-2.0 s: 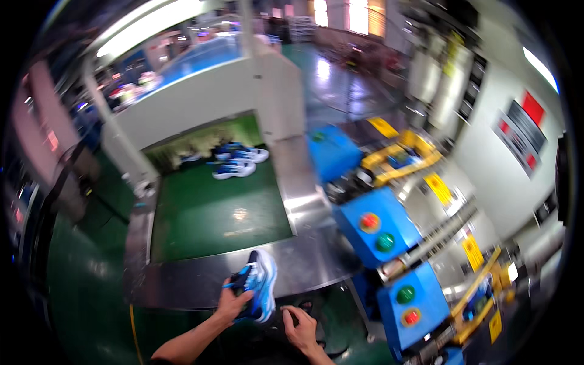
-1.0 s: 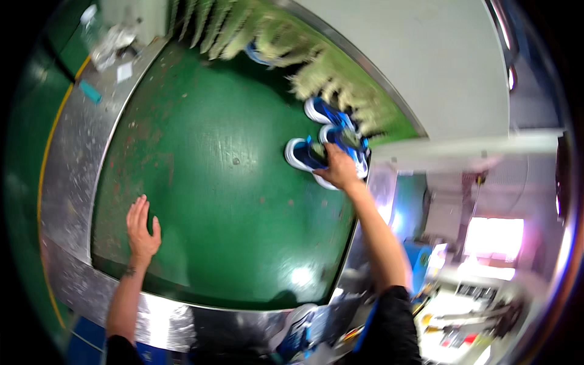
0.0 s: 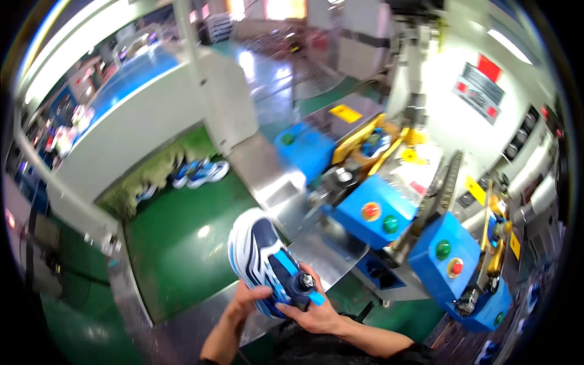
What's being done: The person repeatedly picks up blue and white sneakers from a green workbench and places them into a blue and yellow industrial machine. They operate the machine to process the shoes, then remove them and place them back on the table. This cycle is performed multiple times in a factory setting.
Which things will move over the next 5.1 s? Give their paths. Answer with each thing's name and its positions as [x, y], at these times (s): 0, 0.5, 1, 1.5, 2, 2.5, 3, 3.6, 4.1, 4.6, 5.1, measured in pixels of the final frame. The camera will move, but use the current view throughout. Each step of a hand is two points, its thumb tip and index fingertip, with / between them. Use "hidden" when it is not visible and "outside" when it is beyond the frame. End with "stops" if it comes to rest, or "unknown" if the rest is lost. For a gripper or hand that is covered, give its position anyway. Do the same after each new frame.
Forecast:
blue and white sneaker: [270, 278] [270, 278] [270, 278] [270, 278] [270, 278] [270, 278] [270, 278] [273, 308] outside hidden hidden
blue and white sneaker: [269, 265] [378, 231] [380, 204] [370, 146] [371, 136] [371, 136] [371, 136] hidden hidden hidden hidden
blue and white sneaker: [375, 143] [375, 143] [372, 126] [229, 212] [272, 182] [362, 255] [293, 304] [217, 297] outside hidden hidden
left hand: [268, 291]/[273, 257] [352, 154]/[334, 136] [360, 120]/[362, 122] [214, 219]/[212, 215] [242, 200]/[256, 193] [345, 277]/[334, 262] [296, 321]/[293, 288] [201, 269]/[211, 272] outside unknown
right hand: [277, 309]/[295, 267] [396, 260]/[395, 234] [383, 214]/[393, 213] [368, 138]/[382, 136] [351, 165]/[362, 140] [371, 277]/[362, 261] [311, 310]/[296, 304] [280, 304]/[290, 297] unknown

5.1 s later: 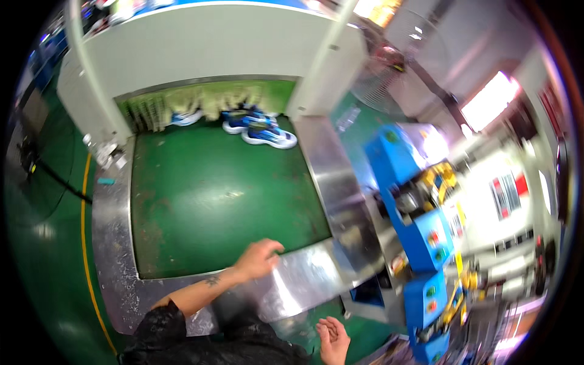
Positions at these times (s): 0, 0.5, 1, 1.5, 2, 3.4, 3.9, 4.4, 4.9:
blue and white sneaker: [186, 118] [186, 118] [172, 146] [191, 262] outside [433, 332] [451, 342] [451, 342] hidden
blue and white sneaker: hidden hidden hidden hidden [449, 352] outside [360, 356] outside [267, 297]
left hand: [276, 258]/[280, 248] [165, 234]/[159, 226] [142, 209]/[139, 201] [190, 256]/[211, 243] outside/[386, 360] outside [347, 358]/[343, 350] outside/[327, 356] [278, 310]/[251, 285]
right hand: [326, 328]/[327, 319] [196, 132]/[192, 117] [169, 149]/[183, 141] [234, 305]/[260, 259] outside [434, 327]/[439, 328] [439, 341]/[450, 337] [416, 356]/[417, 345] unknown

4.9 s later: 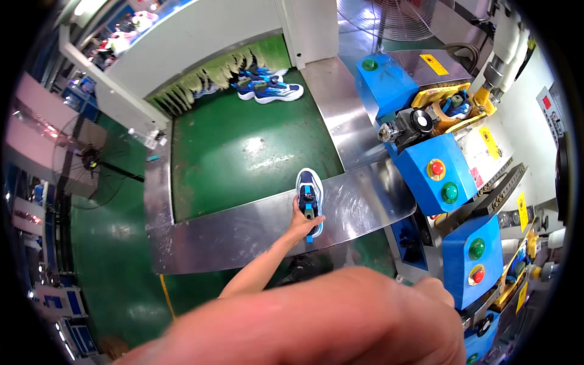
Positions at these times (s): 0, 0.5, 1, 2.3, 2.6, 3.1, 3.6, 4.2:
blue and white sneaker: [455, 107] [455, 107] hidden [468, 108] [478, 108] [294, 91] [344, 103] [334, 152]
blue and white sneaker: [277, 90] [277, 90] [262, 117] [484, 164] [483, 154] [471, 111] [481, 106] [490, 107]
left hand: [322, 217]/[299, 197] [213, 173]/[205, 165] [203, 178]/[197, 171] [464, 104]/[458, 82] [478, 91]/[477, 95] [270, 89]/[276, 95] [308, 103]/[317, 102] [293, 158]/[314, 151]
right hand: outside/[125, 274] [242, 133]/[256, 125] [264, 123]/[277, 111] [467, 220]/[480, 198] [481, 186]/[486, 189] [469, 108]/[486, 119] [475, 107]/[488, 117] [389, 258]/[407, 242]

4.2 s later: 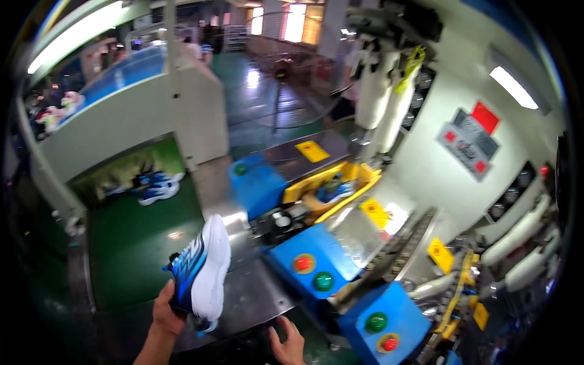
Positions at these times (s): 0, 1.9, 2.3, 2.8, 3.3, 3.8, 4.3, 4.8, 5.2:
blue and white sneaker: hidden hidden hidden hidden hidden hidden [116, 185] [104, 259] [104, 263]

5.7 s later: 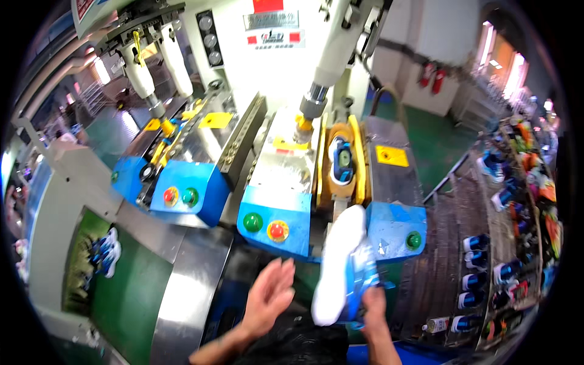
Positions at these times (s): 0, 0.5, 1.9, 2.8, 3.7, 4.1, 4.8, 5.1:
blue and white sneaker: [341, 162] [337, 164] [228, 279] [177, 295] stops
blue and white sneaker: [347, 269] [402, 265] [329, 142] hidden hidden hidden hidden hidden
blue and white sneaker: [110, 255] [110, 255] [110, 255] [110, 255] [130, 299] [104, 297] [174, 218] [189, 194]
left hand: [289, 293]/[280, 261] [341, 166]/[325, 151] [215, 285]/[219, 285] [200, 294]/[182, 293] [138, 330]/[137, 332] [104, 307]/[113, 291] [193, 155]/[181, 147] [196, 136]/[198, 137]
right hand: [362, 288]/[362, 284] [398, 301]/[398, 295] [260, 187]/[266, 170] [238, 273]/[242, 265] [132, 299]/[135, 285] [123, 302]/[111, 268] [179, 248]/[188, 243] [188, 211]/[203, 200]

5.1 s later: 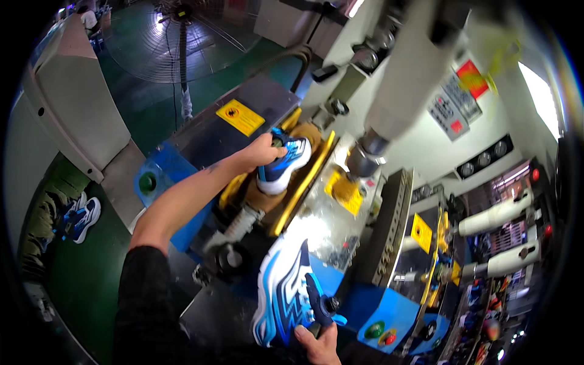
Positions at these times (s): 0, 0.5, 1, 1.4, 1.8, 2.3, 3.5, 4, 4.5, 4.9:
blue and white sneaker: [183, 342] [183, 342] [183, 342] [183, 342] [183, 342] [177, 331] hidden hidden hidden hidden
blue and white sneaker: [283, 162] [119, 251] [135, 275] [198, 352] outside outside hidden hidden hidden hidden
blue and white sneaker: [290, 294] [286, 169] [282, 162] [282, 162] [282, 162] hidden hidden hidden hidden hidden
blue and white sneaker: [42, 250] [42, 250] [42, 250] [42, 250] [42, 250] [42, 250] [42, 250] [42, 250] [42, 250] [47, 264]
left hand: [285, 148]/[279, 143] [100, 279]/[105, 265] [111, 301]/[121, 280] outside/[181, 348] outside outside unknown
right hand: [294, 328]/[302, 301] [281, 161]/[305, 159] [255, 175]/[277, 160] [282, 328]/[301, 296] outside [184, 342]/[194, 323] unknown

